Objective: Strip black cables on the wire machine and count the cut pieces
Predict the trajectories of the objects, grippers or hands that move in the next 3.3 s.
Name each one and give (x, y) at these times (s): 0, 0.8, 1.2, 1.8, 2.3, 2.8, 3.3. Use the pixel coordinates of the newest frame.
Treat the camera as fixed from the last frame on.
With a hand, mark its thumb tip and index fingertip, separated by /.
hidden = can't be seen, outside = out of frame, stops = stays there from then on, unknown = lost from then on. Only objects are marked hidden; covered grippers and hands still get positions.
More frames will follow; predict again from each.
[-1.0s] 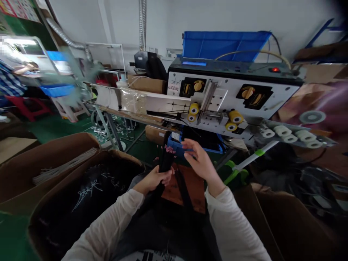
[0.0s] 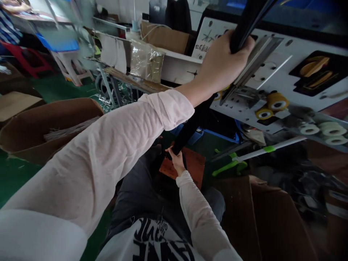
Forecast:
thick bundle of black cables: (209, 98) (213, 99) (210, 93) (200, 89) (192, 88) (208, 104) (200, 99)
right hand: (170, 148)/(170, 148) (173, 148)/(174, 150) (175, 148)/(176, 148) (174, 148)/(174, 148) (169, 150)/(170, 150) (179, 147)/(180, 149) (175, 149)/(176, 150)

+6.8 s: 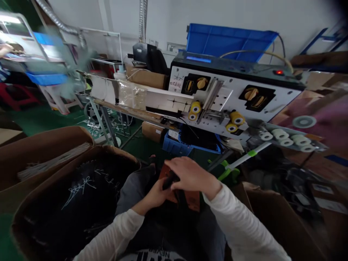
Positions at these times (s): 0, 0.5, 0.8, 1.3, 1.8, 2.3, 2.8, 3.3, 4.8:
thick bundle of black cables: (167, 185) (159, 178) (151, 181) (158, 187) (161, 189) (160, 189) (161, 189) (162, 191) (160, 192)
left hand: (175, 187)/(173, 186) (166, 184)/(167, 187) (158, 191)/(162, 189) (165, 195)/(168, 198) (169, 198)/(170, 201) (169, 199)/(170, 201) (169, 198)/(170, 201) (170, 203)/(171, 206) (162, 207)/(164, 213)
right hand: (172, 184)/(167, 166) (154, 170)/(149, 175) (144, 175)/(142, 179) (172, 169)/(174, 169) (176, 176)/(171, 174) (174, 177)/(170, 177) (174, 175)/(170, 177) (170, 177)/(168, 178) (174, 184)/(174, 186)

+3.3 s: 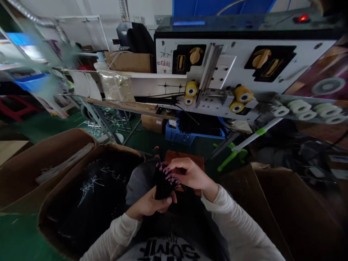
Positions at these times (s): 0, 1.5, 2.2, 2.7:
thick bundle of black cables: (163, 188) (159, 190) (149, 189) (125, 177)
left hand: (171, 200)/(174, 201) (163, 206)/(166, 210) (156, 193)/(159, 200) (127, 171)/(132, 169)
right hand: (168, 174)/(166, 175) (173, 180)/(174, 181) (168, 204)/(175, 212) (202, 184)/(195, 182)

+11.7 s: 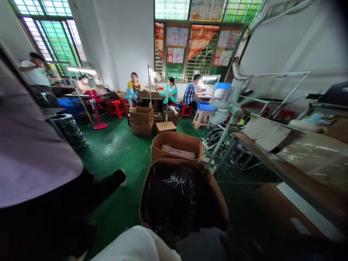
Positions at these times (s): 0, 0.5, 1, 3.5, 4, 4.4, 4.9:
small bundle of black cables: (261, 127) (261, 127) (261, 127) outside (343, 255) outside outside

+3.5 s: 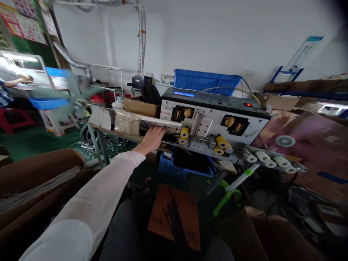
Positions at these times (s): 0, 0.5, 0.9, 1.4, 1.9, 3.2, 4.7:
small bundle of black cables: (155, 133) (154, 158) outside (137, 217) (145, 216) (153, 214) (141, 212)
single black cable: hidden hidden hidden (172, 216) (173, 206) (174, 215) (161, 208)
left hand: (161, 140)/(166, 130) (150, 162)/(155, 160) outside (147, 222)/(138, 235) (154, 221)/(147, 233) (162, 221)/(158, 223) (151, 217)/(154, 219)

